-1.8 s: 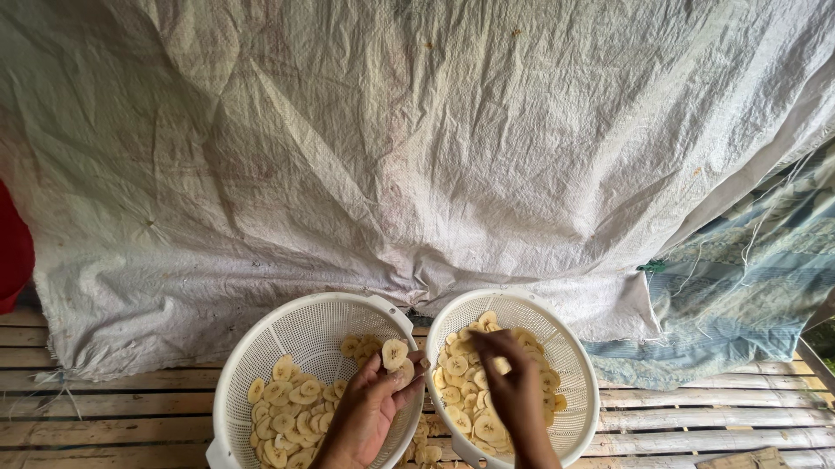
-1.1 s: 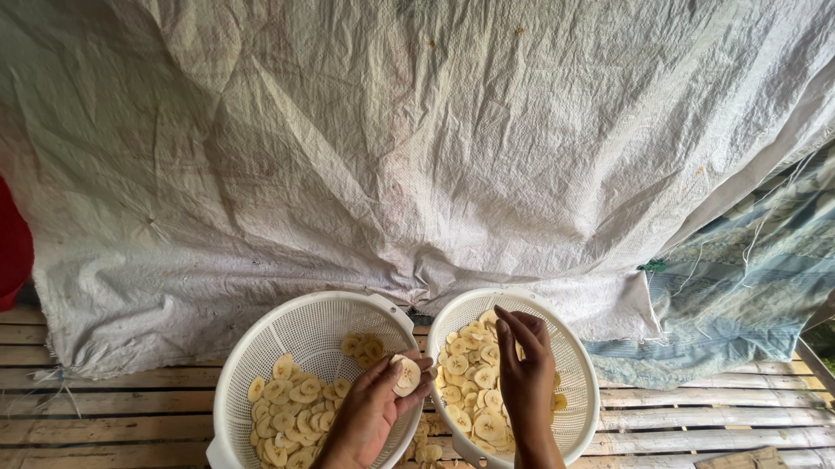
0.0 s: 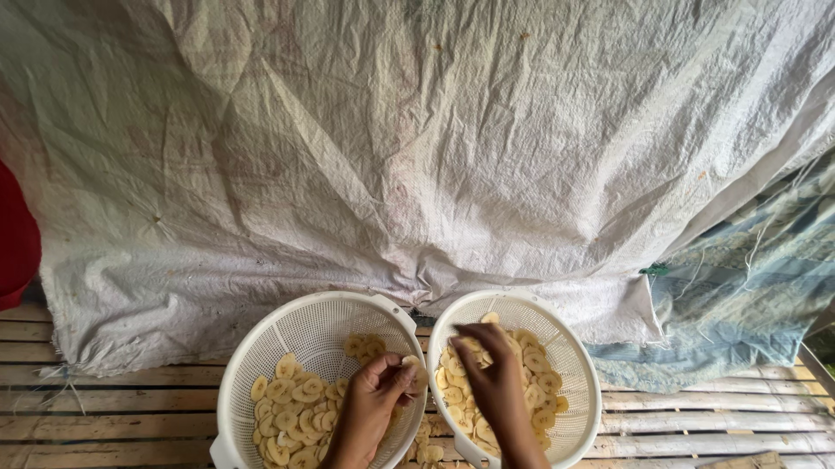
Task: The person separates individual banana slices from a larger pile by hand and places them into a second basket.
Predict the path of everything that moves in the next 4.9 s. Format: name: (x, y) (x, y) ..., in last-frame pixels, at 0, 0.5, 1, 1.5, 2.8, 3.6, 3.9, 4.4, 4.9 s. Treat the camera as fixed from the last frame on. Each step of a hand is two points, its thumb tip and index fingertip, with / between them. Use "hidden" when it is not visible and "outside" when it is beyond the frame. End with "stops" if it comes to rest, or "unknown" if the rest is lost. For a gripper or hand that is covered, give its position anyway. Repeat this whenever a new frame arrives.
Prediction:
large handful of banana slices: hidden hidden hidden (370, 431) (384, 350) (387, 346) (392, 349) (385, 346) (385, 346)
left hand: (410, 371)/(418, 369) (401, 362)/(399, 362) (382, 374)/(363, 384) (353, 442)/(363, 419) (377, 356)/(378, 326) (382, 354)/(386, 329) (378, 349)/(385, 329) (368, 349)/(383, 340) (384, 357)/(381, 330)
right hand: (455, 347)/(453, 334) (488, 331)/(494, 313) (506, 329)/(499, 318) (492, 332)/(484, 322) (430, 359)/(432, 332) (401, 378)/(407, 364) (472, 333)/(475, 323) (398, 362)/(402, 351) (415, 381)/(413, 355)

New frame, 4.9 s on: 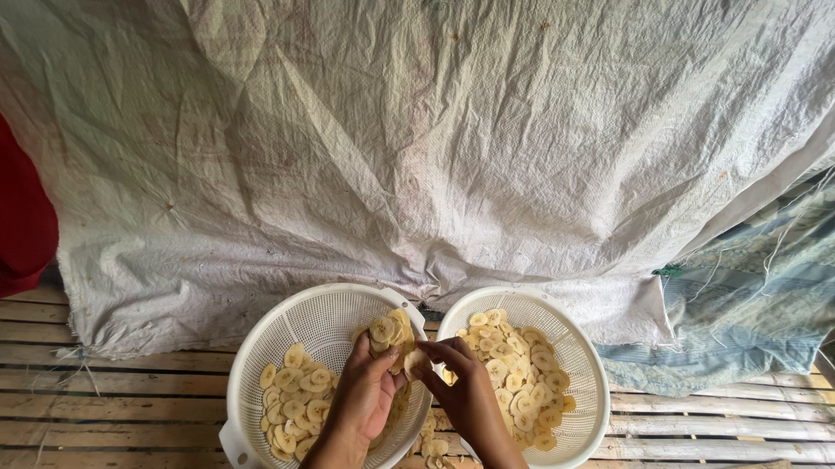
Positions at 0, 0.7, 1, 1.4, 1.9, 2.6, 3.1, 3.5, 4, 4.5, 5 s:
large handful of banana slices: (393, 339) (391, 338) (390, 336) (410, 344) (417, 358) (414, 357) stops
left hand: (392, 350)/(390, 322) (405, 358)/(389, 322) (402, 354)/(393, 324) (406, 358)/(414, 335) (411, 363)/(420, 336) (412, 363)/(418, 336) (414, 365)/(416, 335) (411, 366)/(412, 330) (406, 353)/(410, 328) (404, 351)/(411, 324) (406, 345)/(412, 327)
right hand: (422, 374)/(421, 349) (480, 334)/(496, 316) (436, 356)/(434, 343) (432, 344)/(432, 316) (492, 317)/(492, 305) (458, 332)/(463, 317) (450, 339)/(450, 330) (428, 364)/(422, 341) (484, 327)/(486, 313) (474, 330)/(470, 322) (424, 358)/(414, 331)

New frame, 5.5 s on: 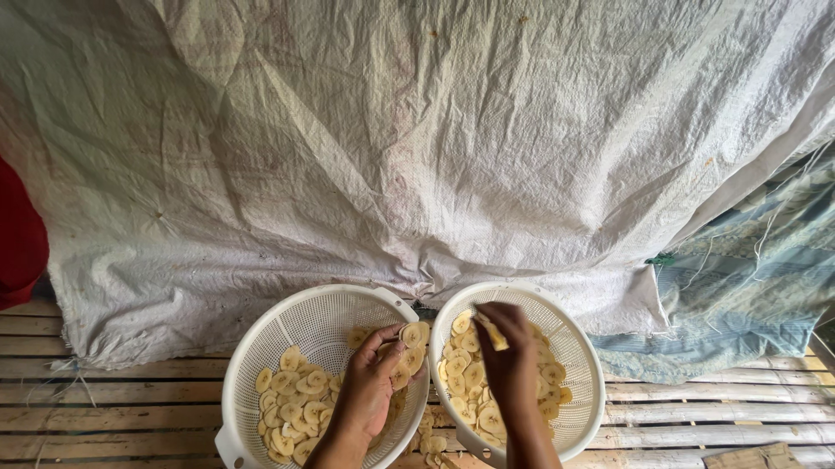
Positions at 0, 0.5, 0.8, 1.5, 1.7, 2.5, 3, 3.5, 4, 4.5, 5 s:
banana slice: hidden (417, 336) (417, 332) (418, 335) (468, 313) hidden hidden hidden hidden hidden hidden
left hand: (401, 343)/(409, 330) (401, 344)/(412, 336) (406, 342)/(416, 336) (407, 346)/(418, 339) (403, 348)/(415, 338) (391, 347)/(396, 322) (400, 351)/(407, 322) (392, 345)/(417, 331) (410, 366)/(423, 339) (399, 369)/(419, 330) (404, 361)/(419, 330)
right hand: (469, 324)/(468, 306) (429, 339)/(423, 325) (426, 348)/(423, 332) (431, 354)/(420, 334) (476, 319)/(469, 305) (460, 347)/(465, 328) (421, 368)/(422, 352) (452, 346)/(450, 333) (440, 339)/(433, 323) (422, 377)/(415, 353) (494, 319)/(492, 300)

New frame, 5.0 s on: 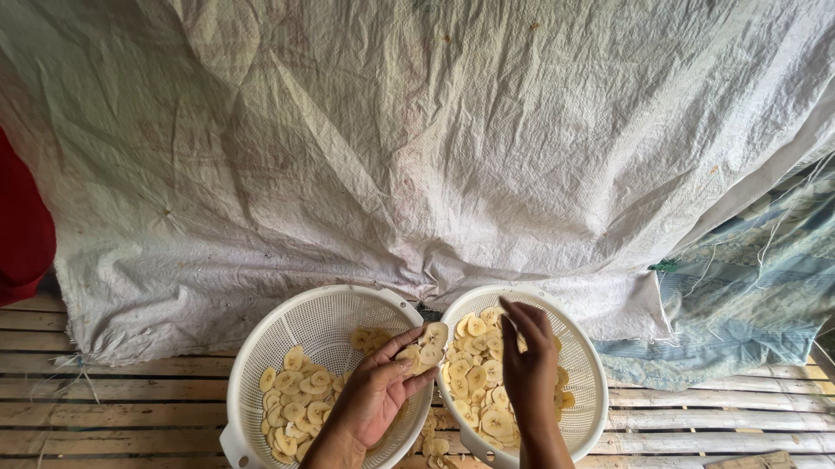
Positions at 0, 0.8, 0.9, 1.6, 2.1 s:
left hand: (408, 362)/(423, 332) (411, 353)/(422, 333) (416, 356)/(428, 335) (392, 346)/(419, 338) (408, 351)/(427, 331)
right hand: (498, 322)/(496, 303) (484, 326)/(484, 308) (456, 341)/(456, 318) (412, 381)/(407, 358) (475, 322)/(470, 310)

